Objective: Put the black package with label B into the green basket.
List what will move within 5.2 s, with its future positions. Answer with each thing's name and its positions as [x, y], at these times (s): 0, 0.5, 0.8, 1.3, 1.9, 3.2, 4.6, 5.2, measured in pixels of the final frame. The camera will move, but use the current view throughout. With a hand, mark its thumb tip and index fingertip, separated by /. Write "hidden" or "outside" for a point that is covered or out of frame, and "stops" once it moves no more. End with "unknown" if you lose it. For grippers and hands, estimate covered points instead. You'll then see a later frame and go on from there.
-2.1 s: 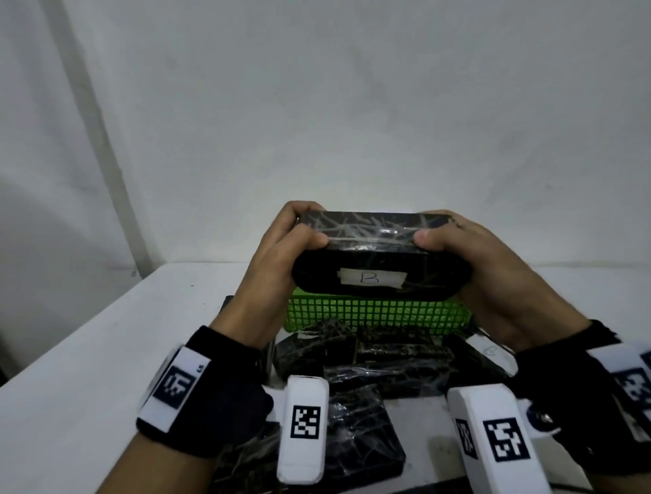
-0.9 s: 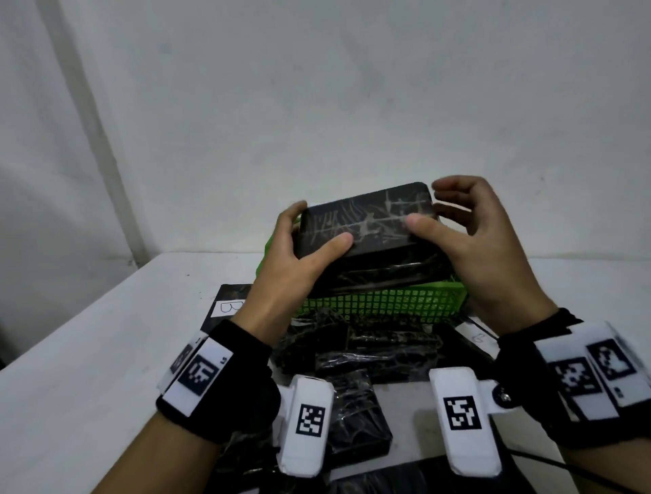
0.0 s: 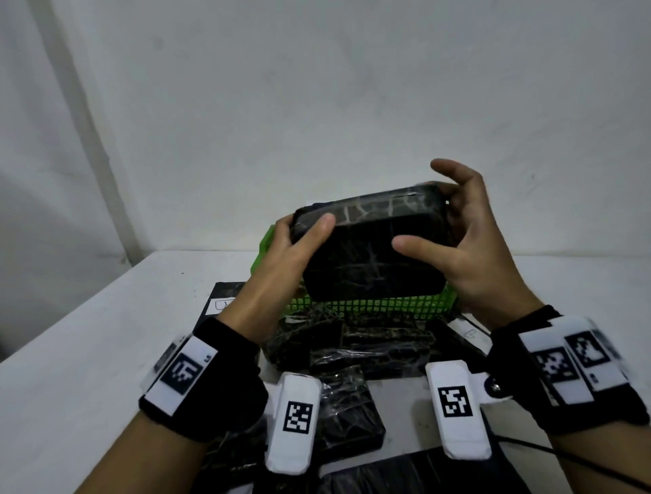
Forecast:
large black lidded box labeled B: [370, 242] [368, 237] [360, 230] [363, 235] [371, 220] [337, 201] [380, 214] [353, 234]
left hand: [332, 218]/[320, 213] [344, 245]/[309, 221] [329, 225]/[306, 203] [324, 243]/[305, 181] [266, 186]/[323, 198] [329, 228]/[316, 191] [365, 271]/[350, 196] [325, 197]/[367, 218]
right hand: [390, 238]/[431, 167] [381, 238]/[407, 214] [373, 234]/[408, 204] [386, 234]/[421, 183] [400, 210]/[436, 161] [357, 233]/[388, 153] [388, 244]/[403, 152] [366, 272]/[348, 210]

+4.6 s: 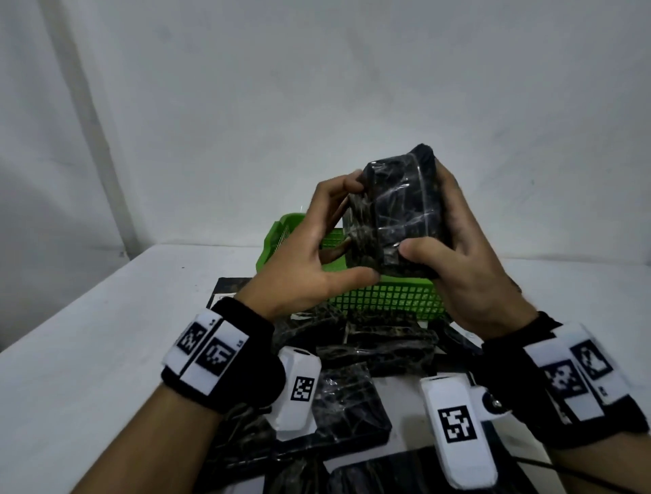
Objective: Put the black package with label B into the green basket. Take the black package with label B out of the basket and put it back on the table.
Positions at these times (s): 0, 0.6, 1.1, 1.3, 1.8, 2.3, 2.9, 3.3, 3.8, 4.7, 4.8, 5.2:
large black lidded box labeled B: [395, 214] [367, 232] [416, 237] [414, 237] [382, 237] [387, 222] [578, 215] [567, 282] [522, 257] [525, 264] stops
small black package labeled B: [458, 338] [458, 338] [458, 338] [458, 338] [458, 338] [458, 338] [458, 338] [458, 338] [458, 338] [458, 338] [458, 338] [484, 324]
left hand: [377, 269]/[364, 195] [342, 195]/[379, 217] [419, 281]/[395, 201] [412, 271]/[391, 202] [366, 278]/[355, 181] [362, 287]/[352, 173] [522, 243]/[540, 189] [541, 288]/[541, 269] [519, 268]/[501, 277] [442, 280]/[438, 281] [447, 302]/[443, 307] [466, 301]/[446, 292]
right hand: [403, 243]/[418, 153] [381, 270]/[363, 209] [409, 236]/[416, 192] [405, 239]/[430, 180] [412, 233]/[408, 179] [415, 206]/[411, 183] [600, 240]/[605, 185] [587, 310]/[562, 274] [534, 288]/[510, 267] [458, 334]/[468, 311] [466, 357]/[479, 325] [498, 357]/[490, 304]

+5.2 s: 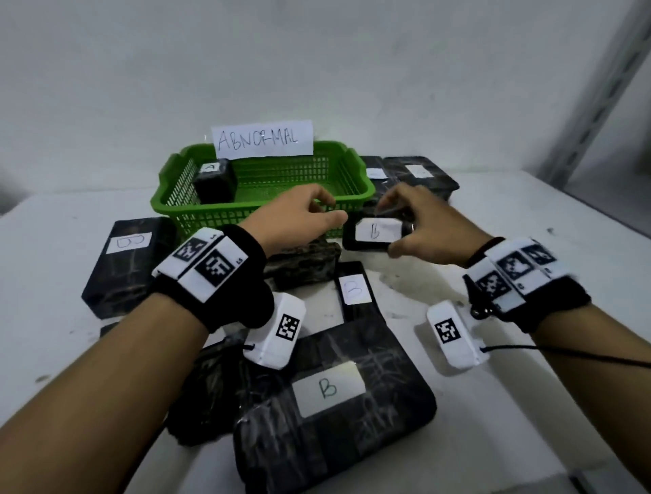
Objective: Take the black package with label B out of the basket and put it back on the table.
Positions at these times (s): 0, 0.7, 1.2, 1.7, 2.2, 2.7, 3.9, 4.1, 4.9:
small black package labeled B: [377, 231] [233, 140] [270, 153] [271, 161] [268, 163] [280, 170] [274, 170] [274, 174] [276, 162]
left hand: [350, 210]/[339, 206] [209, 133]/[201, 126] [255, 148]/[247, 140] [255, 156]/[247, 147] [247, 159]/[249, 147] [256, 162]/[255, 156] [249, 155]/[251, 150] [251, 167]/[248, 159] [252, 163]/[244, 135]
right hand: [383, 256]/[377, 212] [243, 132]/[246, 103] [271, 149]/[278, 131] [277, 161]/[281, 139] [273, 151]/[273, 142] [278, 170]/[296, 153] [282, 173]/[284, 145] [267, 165]/[283, 148] [282, 157]/[282, 124]

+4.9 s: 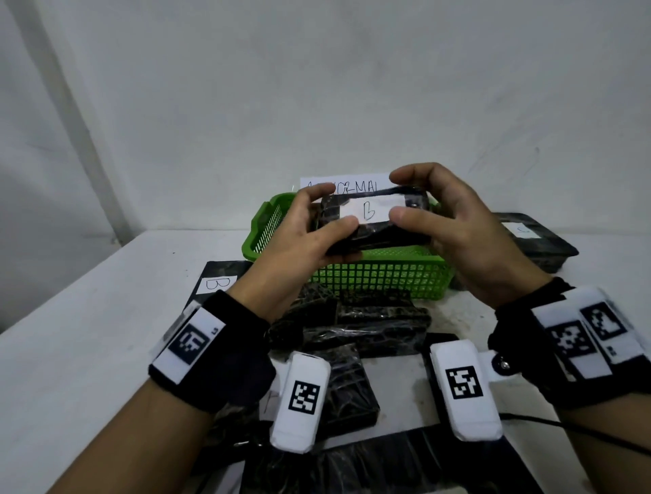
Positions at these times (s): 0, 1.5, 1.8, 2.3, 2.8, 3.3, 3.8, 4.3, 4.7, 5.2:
small black package labeled B: [373, 218] [371, 230] [368, 228] [376, 231] [384, 213] [368, 238] [370, 243] [378, 224] [355, 216] [452, 215]
left hand: [351, 219]/[343, 189] [356, 200]/[370, 237] [375, 245]/[356, 234] [380, 257]/[362, 219] [368, 252]/[369, 182] [358, 220]/[361, 206] [373, 259]/[363, 202] [373, 259]/[371, 192] [368, 248]/[349, 184] [431, 241]/[403, 187]
right hand: [387, 215]/[388, 181] [370, 254]/[377, 194] [379, 209]/[377, 177] [381, 224]/[389, 185] [396, 212]/[375, 188] [366, 242]/[379, 165] [362, 244]/[380, 191] [392, 222]/[379, 183] [381, 206]/[373, 196] [451, 252]/[456, 192]

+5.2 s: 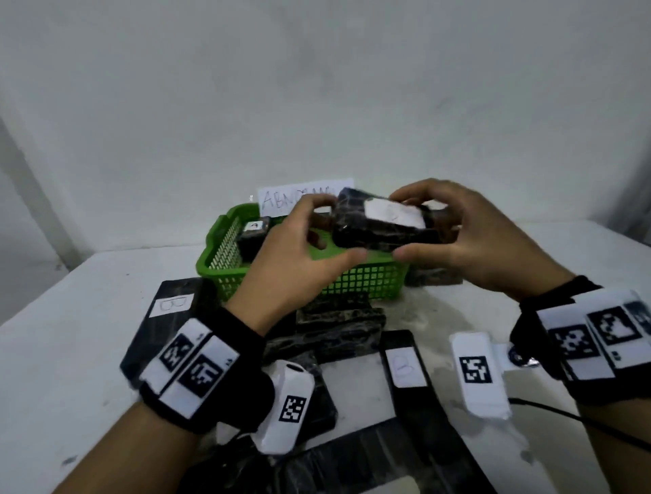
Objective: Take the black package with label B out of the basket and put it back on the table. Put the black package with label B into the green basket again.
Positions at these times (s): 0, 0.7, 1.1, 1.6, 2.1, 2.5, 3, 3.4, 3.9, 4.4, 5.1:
small black package labeled B: [387, 222] [514, 259] [501, 262] [496, 264] stops
long rectangular black package labeled B: [166, 321] [166, 321] [166, 321] [166, 321] [166, 321] [189, 325] [131, 280] [190, 223] [330, 210] [325, 212] [320, 220]
left hand: [371, 247]/[344, 197] [516, 251]/[512, 236] [493, 246]/[486, 232] [413, 213]/[430, 221] [179, 305]/[173, 294] [170, 340]/[144, 330] [110, 321]/[92, 298] [96, 236]/[73, 215] [291, 212]/[276, 195] [301, 221]/[274, 204] [268, 195]/[274, 199]
right hand: [391, 256]/[392, 200] [517, 279]/[500, 253] [507, 283]/[507, 259] [432, 248]/[448, 251] [234, 304]/[235, 296] [195, 329]/[201, 328] [119, 305]/[157, 270] [226, 226]/[233, 214] [345, 210]/[357, 184] [343, 209]/[356, 191] [348, 187]/[352, 193]

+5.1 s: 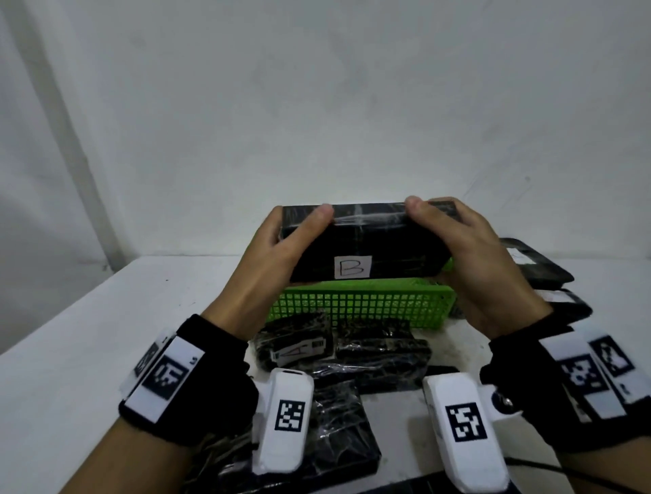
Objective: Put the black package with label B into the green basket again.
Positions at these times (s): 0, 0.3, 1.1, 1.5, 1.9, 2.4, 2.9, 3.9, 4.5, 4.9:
long rectangular black package labeled B: [368, 241] [361, 245] [367, 240] [369, 230] [368, 244] [371, 240] [363, 232] [358, 266] [362, 239] [392, 246]
left hand: [327, 213]/[327, 218] [326, 222]/[307, 232] [341, 246]/[312, 206] [342, 235]/[310, 201] [332, 233]/[329, 227] [333, 212]/[319, 199] [335, 237]/[322, 212] [324, 204]/[380, 233] [363, 238]/[364, 227] [382, 314]/[379, 218]
right hand: [411, 210]/[411, 216] [383, 226]/[407, 224] [391, 242]/[413, 207] [398, 242]/[406, 214] [407, 227]/[399, 222] [406, 233]/[433, 212] [378, 243]/[422, 191] [365, 298]/[357, 204] [366, 284]/[364, 188] [373, 248]/[390, 205]

